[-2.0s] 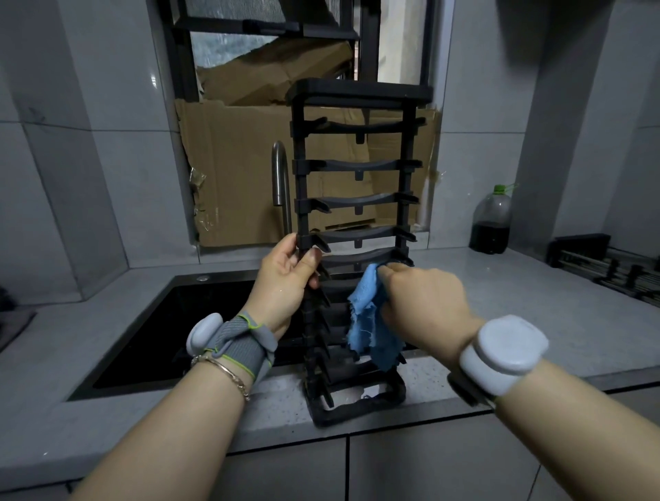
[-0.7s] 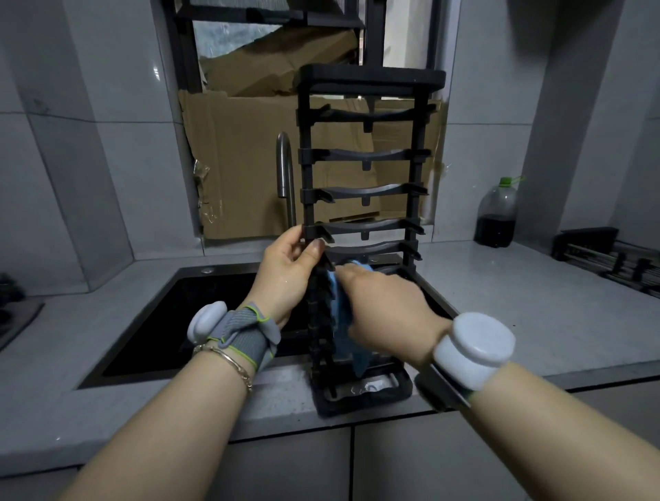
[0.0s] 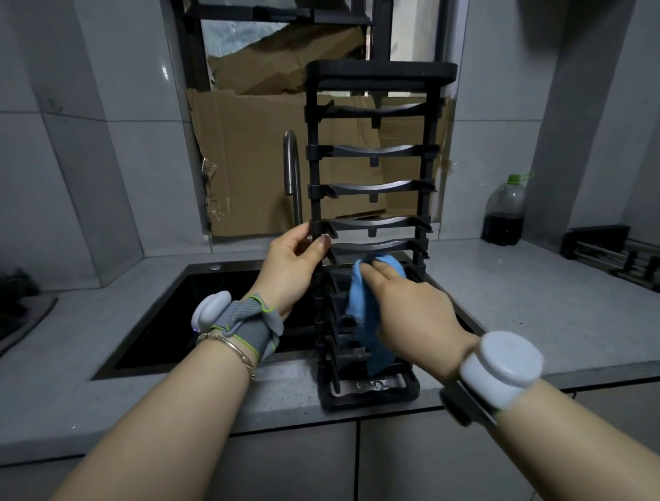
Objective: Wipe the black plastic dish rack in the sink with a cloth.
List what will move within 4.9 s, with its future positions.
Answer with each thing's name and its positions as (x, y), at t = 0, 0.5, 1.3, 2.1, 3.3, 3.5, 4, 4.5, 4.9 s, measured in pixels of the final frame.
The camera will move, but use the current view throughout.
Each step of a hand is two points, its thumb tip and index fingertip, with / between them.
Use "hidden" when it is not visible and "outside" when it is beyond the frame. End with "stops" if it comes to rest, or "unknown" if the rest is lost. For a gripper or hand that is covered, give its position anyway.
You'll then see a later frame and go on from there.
blue cleaning cloth: (366, 308) (348, 307) (379, 305) (465, 303) (366, 321) (341, 352) (388, 338) (352, 330) (362, 346)
left hand: (326, 234)/(339, 228) (326, 236)/(336, 232) (325, 235)/(337, 232) (320, 261)/(336, 279) (324, 263)/(334, 280) (325, 265)/(335, 281) (330, 259)/(325, 286) (324, 264)/(330, 287) (331, 259)/(326, 290)
right hand: (372, 311)/(353, 254) (342, 304)/(327, 259) (398, 300)/(375, 248) (459, 282)/(453, 267) (377, 324)/(373, 278) (340, 332)/(319, 280) (414, 320)/(397, 272) (345, 328)/(326, 286) (382, 325)/(356, 276)

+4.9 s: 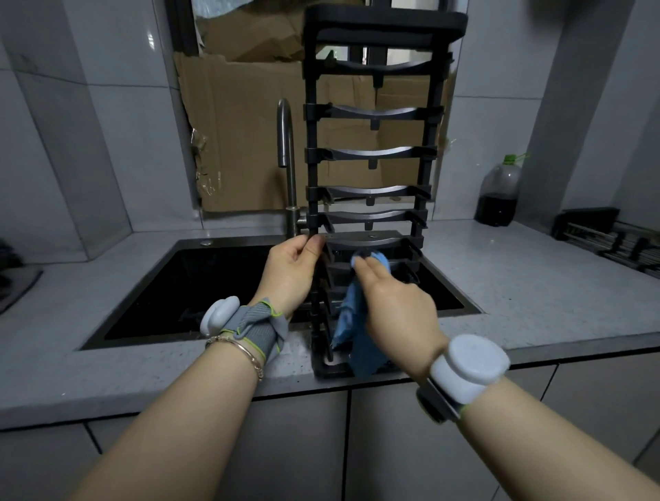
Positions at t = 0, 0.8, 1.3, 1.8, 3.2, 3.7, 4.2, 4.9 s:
blue cleaning cloth: (356, 315) (334, 334) (344, 331) (341, 334) (380, 300) (393, 302) (380, 301) (391, 295)
left hand: (326, 228)/(321, 260) (316, 244)/(332, 248) (319, 266)/(334, 257) (318, 281)/(333, 274) (322, 282)/(336, 276) (323, 285)/(336, 277) (322, 285)/(334, 278) (323, 289)/(340, 283)
right hand: (376, 295)/(351, 245) (347, 314)/(331, 273) (344, 274)/(329, 262) (357, 285)/(353, 285) (389, 359)/(383, 302) (343, 351)/(337, 295) (366, 327)/(349, 268) (345, 340)/(337, 277)

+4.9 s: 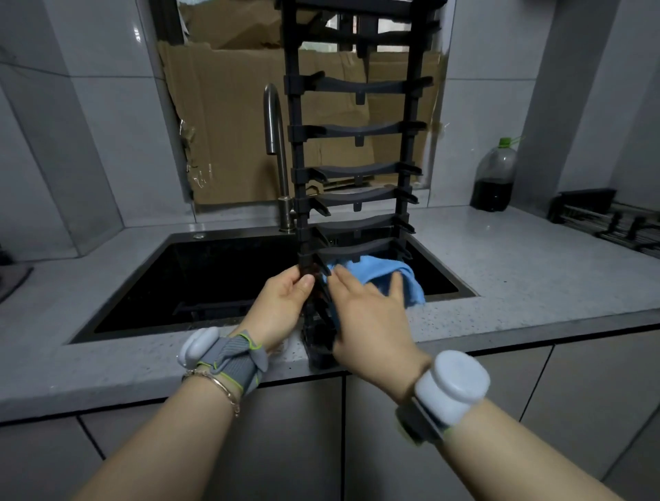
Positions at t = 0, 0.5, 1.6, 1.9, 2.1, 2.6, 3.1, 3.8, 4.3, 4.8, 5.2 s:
blue cleaning cloth: (379, 277) (381, 281) (365, 313) (359, 301) (357, 302) (392, 295) (391, 291) (356, 303) (381, 318) (340, 308) (335, 305)
left hand: (311, 274)/(328, 267) (304, 270)/(314, 267) (305, 277)/(321, 270) (308, 287)/(322, 271) (308, 289)/(324, 273) (308, 289)/(324, 276) (309, 287)/(324, 273) (302, 292)/(326, 296) (302, 287)/(323, 286) (311, 286)/(330, 287) (311, 277)/(316, 278)
right hand: (334, 323)/(325, 260) (368, 312)/(354, 248) (380, 311)/(372, 300) (334, 318)/(319, 300) (327, 330)/(309, 302) (376, 363)/(376, 304) (384, 319)/(371, 302) (368, 347)/(342, 295) (401, 301)/(396, 300) (328, 310)/(327, 292) (325, 307)/(317, 294)

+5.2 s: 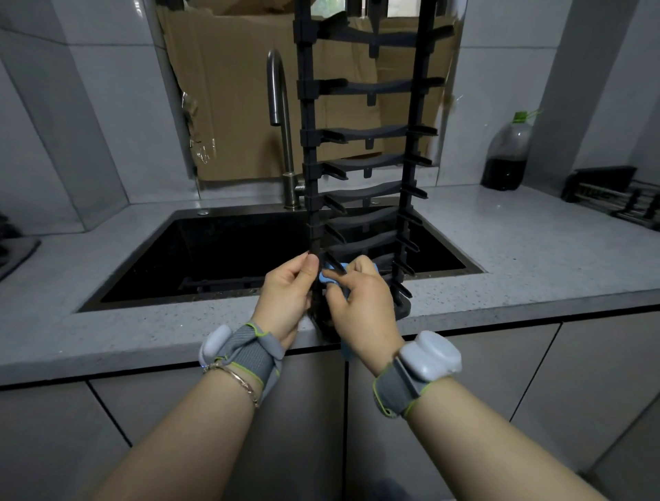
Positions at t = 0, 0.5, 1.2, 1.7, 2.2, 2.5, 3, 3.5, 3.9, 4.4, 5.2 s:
blue cleaning cloth: (338, 277) (354, 276) (375, 320) (367, 322) (385, 326) (412, 313) (402, 313) (388, 298) (360, 281) (378, 275) (380, 288)
left hand: (314, 247)/(320, 250) (314, 255)/(328, 266) (314, 256)/(333, 268) (318, 253)/(329, 276) (315, 255)/(331, 273) (319, 258)/(330, 271) (323, 268)/(336, 263) (322, 267)/(336, 261) stops
right hand: (328, 278)/(321, 266) (330, 293)/(319, 282) (397, 267)/(393, 253) (367, 266)/(354, 260) (397, 297)/(393, 294) (421, 265)/(415, 264) (401, 257)/(410, 272) (407, 283)/(405, 272) (361, 294)/(353, 280) (385, 288)/(374, 276) (379, 301)/(387, 270)

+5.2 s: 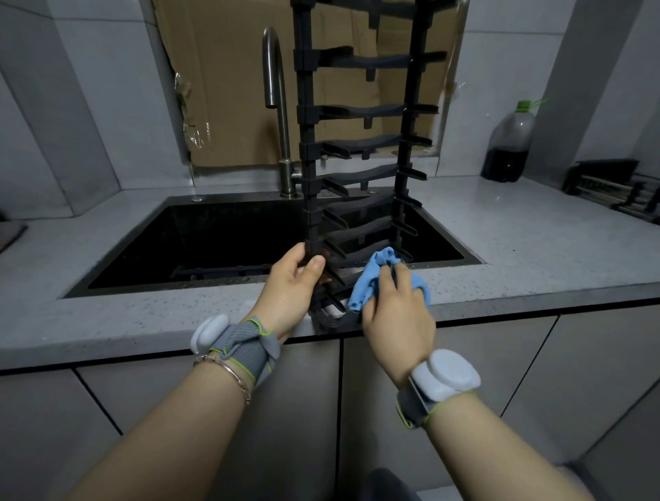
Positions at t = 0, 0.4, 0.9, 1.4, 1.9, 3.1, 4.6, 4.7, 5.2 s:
black plastic dish rack: (367, 122) (367, 123) (364, 125) (366, 125) (366, 125) (367, 125) (379, 134) (388, 129) (386, 115)
blue cleaning cloth: (376, 277) (379, 280) (341, 311) (362, 296) (341, 322) (371, 323) (399, 284) (382, 287) (428, 296)
left hand: (321, 256)/(336, 246) (321, 256)/(335, 246) (316, 256)/(329, 250) (317, 256)/(332, 247) (317, 255)/(330, 250) (320, 256)/(333, 250) (314, 223)/(321, 258) (325, 219)/(326, 256) (317, 209)/(327, 240)
right hand: (376, 290)/(384, 259) (362, 321)/(353, 283) (342, 310)/(308, 270) (374, 302)/(355, 261) (349, 310)/(313, 276) (410, 305)/(383, 303) (397, 306)/(372, 291) (388, 305)/(361, 293) (439, 251)/(454, 245)

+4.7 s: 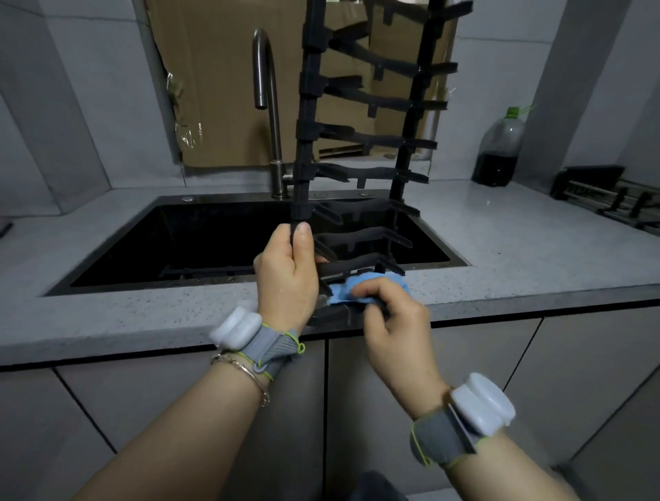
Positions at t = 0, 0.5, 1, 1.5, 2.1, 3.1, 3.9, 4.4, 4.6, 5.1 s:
black plastic dish rack: (367, 129) (364, 115) (387, 119) (398, 130) (364, 113) (343, 111) (283, 108) (196, 112) (203, 100) (176, 111)
blue cleaning cloth: (363, 286) (406, 296) (385, 308) (384, 313) (403, 322) (335, 352) (336, 288) (358, 338) (368, 331) (372, 247)
left hand: (306, 217)/(305, 255) (296, 207)/(306, 238) (313, 218)/(321, 248) (314, 225)/(314, 261) (297, 213)/(299, 250) (316, 203)/(322, 225) (294, 182)/(321, 194) (298, 190)/(332, 207) (298, 181)/(327, 201) (302, 182)/(331, 197)
right hand: (368, 304)/(342, 292) (418, 251)/(431, 244) (389, 275)/(384, 267) (391, 270)/(390, 283) (413, 276)/(421, 277) (338, 282)/(333, 282) (318, 289)/(335, 271) (356, 259)/(358, 272) (392, 254)/(378, 251) (354, 250)/(361, 230)

